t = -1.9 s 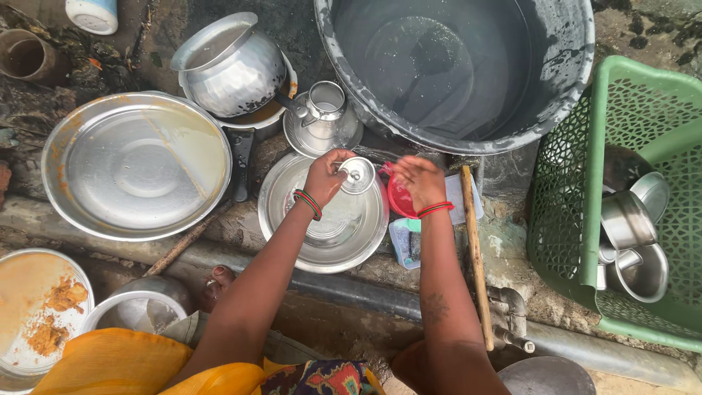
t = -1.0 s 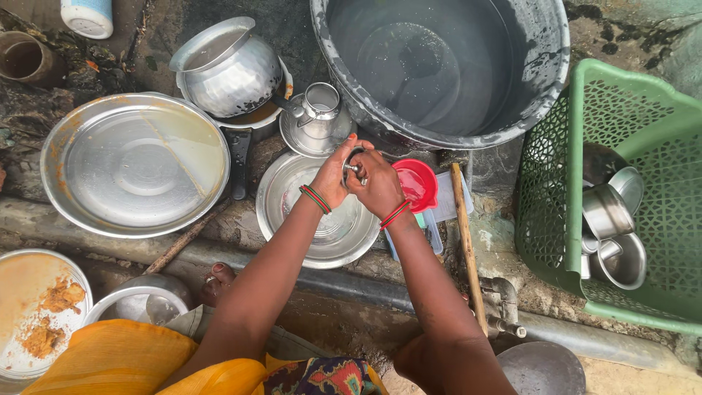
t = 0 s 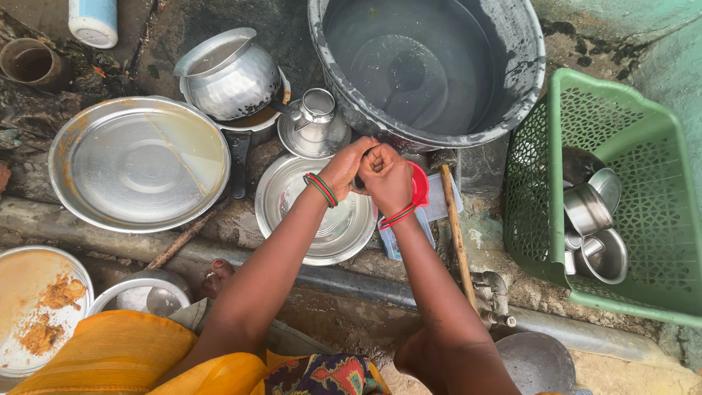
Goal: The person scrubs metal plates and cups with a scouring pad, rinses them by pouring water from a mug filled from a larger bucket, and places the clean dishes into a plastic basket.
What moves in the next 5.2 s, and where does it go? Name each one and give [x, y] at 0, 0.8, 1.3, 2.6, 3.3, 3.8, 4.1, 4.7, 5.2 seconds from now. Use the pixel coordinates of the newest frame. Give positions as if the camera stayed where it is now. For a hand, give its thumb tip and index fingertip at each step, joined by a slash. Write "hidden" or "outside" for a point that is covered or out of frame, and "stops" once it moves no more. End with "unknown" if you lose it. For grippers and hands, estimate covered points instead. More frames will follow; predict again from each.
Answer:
small steel lid with knob: [361, 172] [395, 143] [393, 136] [390, 140] [354, 97] [352, 108] [353, 113] [361, 118] [359, 118]
left hand: [370, 141]/[379, 151] [382, 145]/[388, 117] [388, 146]/[392, 108] [383, 145]/[392, 111] [351, 111]/[342, 90] [334, 110]/[348, 98] [347, 124]/[352, 103] [367, 134]/[358, 118] [365, 138]/[367, 117]
right hand: [367, 159]/[372, 162] [413, 140]/[414, 128] [408, 143]/[409, 120] [403, 148]/[403, 123] [362, 121]/[369, 80] [365, 122]/[365, 100] [368, 116]/[367, 88] [374, 106]/[362, 89] [369, 101]/[353, 98]

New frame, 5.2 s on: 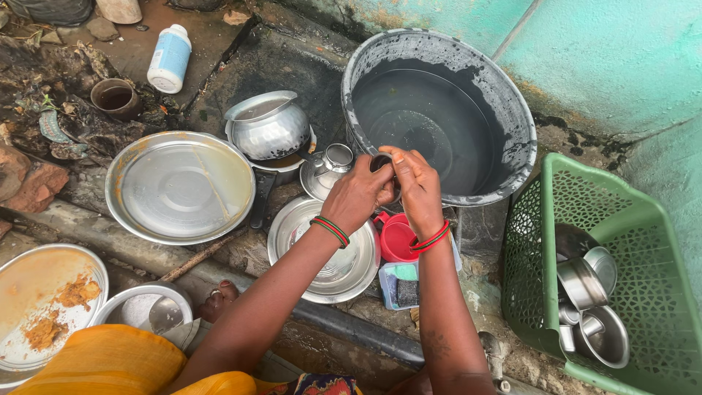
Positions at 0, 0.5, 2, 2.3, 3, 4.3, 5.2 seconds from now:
small steel lid with knob: [383, 169] [388, 169] [426, 173] [420, 172] [413, 176] [406, 187] [409, 166]
left hand: [386, 186]/[389, 170] [391, 173]/[386, 163] [416, 186]/[413, 166] [419, 188]/[419, 166] [407, 169]/[407, 178] [405, 169]/[401, 178] [406, 181]/[407, 164]
right hand: [393, 155]/[379, 152] [406, 155]/[386, 141] [467, 166]/[436, 133] [455, 170]/[433, 135] [436, 179]/[415, 152] [413, 200]/[414, 166] [433, 169]/[418, 138]

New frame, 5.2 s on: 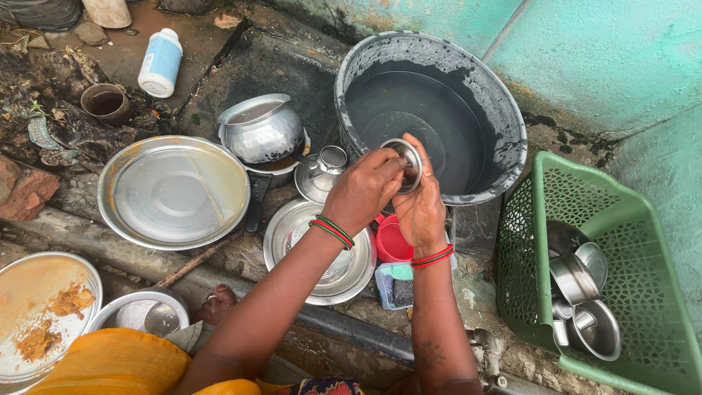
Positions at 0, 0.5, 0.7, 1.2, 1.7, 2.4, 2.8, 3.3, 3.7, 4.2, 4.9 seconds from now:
small steel lid with knob: [403, 165] [401, 167] [406, 166] [397, 171] [406, 168] [408, 175] [404, 176] [423, 177] [421, 182] [418, 183] [418, 173]
left hand: [399, 179]/[401, 163] [395, 161]/[396, 158] [398, 177]/[405, 162] [398, 168]/[395, 161] [399, 176]/[406, 165] [410, 183]/[400, 179] [405, 168]/[399, 166] [416, 189]/[419, 169] [421, 192]/[419, 178] [418, 181]/[414, 179] [413, 185]/[418, 169]
right hand: [426, 168]/[411, 137] [419, 170]/[407, 141] [427, 170]/[413, 139] [417, 178]/[405, 147] [429, 178]/[426, 148] [418, 198]/[422, 176] [425, 173]/[413, 152] [443, 189]/[433, 145] [442, 201]/[430, 159] [433, 198]/[424, 159] [450, 170]/[427, 145]

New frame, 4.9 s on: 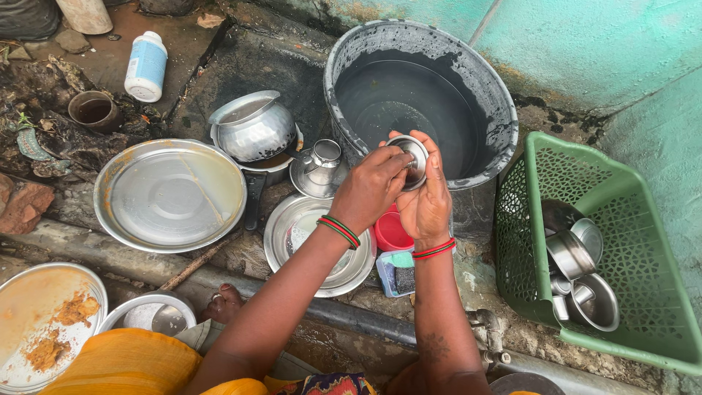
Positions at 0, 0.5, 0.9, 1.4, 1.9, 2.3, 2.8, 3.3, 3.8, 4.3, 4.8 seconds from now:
small steel lid with knob: [408, 161] [400, 160] [405, 163] [400, 162] [407, 162] [406, 165] [411, 163] [401, 169] [402, 164] [400, 169] [395, 175]
left hand: [404, 173]/[408, 157] [403, 177]/[401, 163] [401, 170]/[404, 156] [401, 172]/[398, 163] [406, 172]/[405, 157] [405, 177]/[401, 165] [407, 173]/[406, 158] [399, 170]/[394, 166] [405, 176]/[401, 161] [397, 177]/[402, 167] [385, 179]/[397, 162]
right hand: [440, 155]/[416, 133] [422, 159]/[402, 138] [434, 154]/[411, 133] [417, 161]/[398, 136] [431, 162]/[415, 133] [427, 171]/[406, 139] [435, 166]/[418, 136] [417, 175]/[403, 143] [426, 173]/[410, 142] [422, 166]/[405, 141] [416, 160]/[394, 146]

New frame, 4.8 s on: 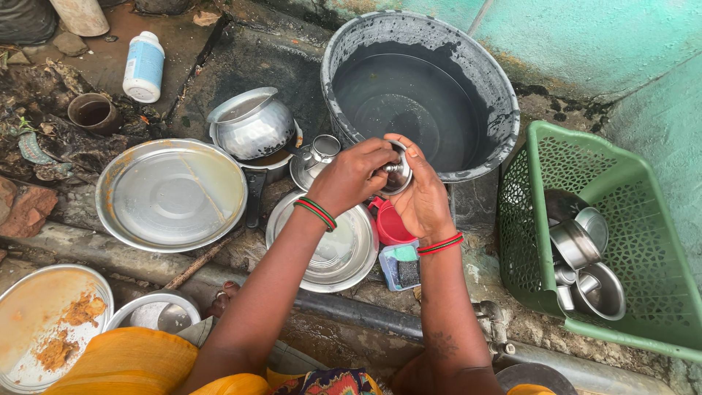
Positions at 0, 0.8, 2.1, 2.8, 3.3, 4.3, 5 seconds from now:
small steel lid with knob: [395, 168] [397, 160] [399, 161] [397, 157] [396, 160] [357, 201] [377, 180]
left hand: [385, 173]/[396, 155] [398, 165]/[393, 157] [402, 170]/[397, 154] [396, 165]/[397, 149] [398, 162]/[394, 158] [359, 207]/[354, 195] [369, 183]/[369, 170]
right hand: [415, 152]/[393, 139] [424, 152]/[403, 130] [423, 145]/[394, 135] [429, 145]/[400, 126] [417, 158]/[399, 134] [407, 218]/[399, 217] [381, 185]/[382, 166]

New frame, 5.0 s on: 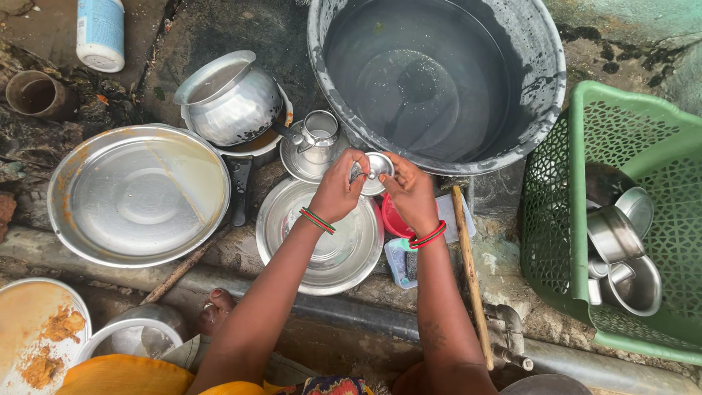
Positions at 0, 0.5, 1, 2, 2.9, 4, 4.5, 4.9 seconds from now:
small steel lid with knob: [373, 173] [381, 166] [383, 161] [368, 153] [373, 150] [376, 161] stops
left hand: [363, 179]/[362, 164] [376, 161]/[379, 143] [381, 177]/[383, 128] [373, 158]/[369, 147] [376, 160]/[372, 143] [374, 173]/[375, 150] [365, 164]/[373, 156] [381, 170]/[384, 151]
right hand: [378, 178]/[380, 154] [388, 173]/[396, 151] [390, 166]/[395, 145] [376, 178]/[386, 141] [376, 181]/[396, 140] [382, 188]/[395, 145] [384, 187]/[392, 146] [389, 184]/[402, 140]

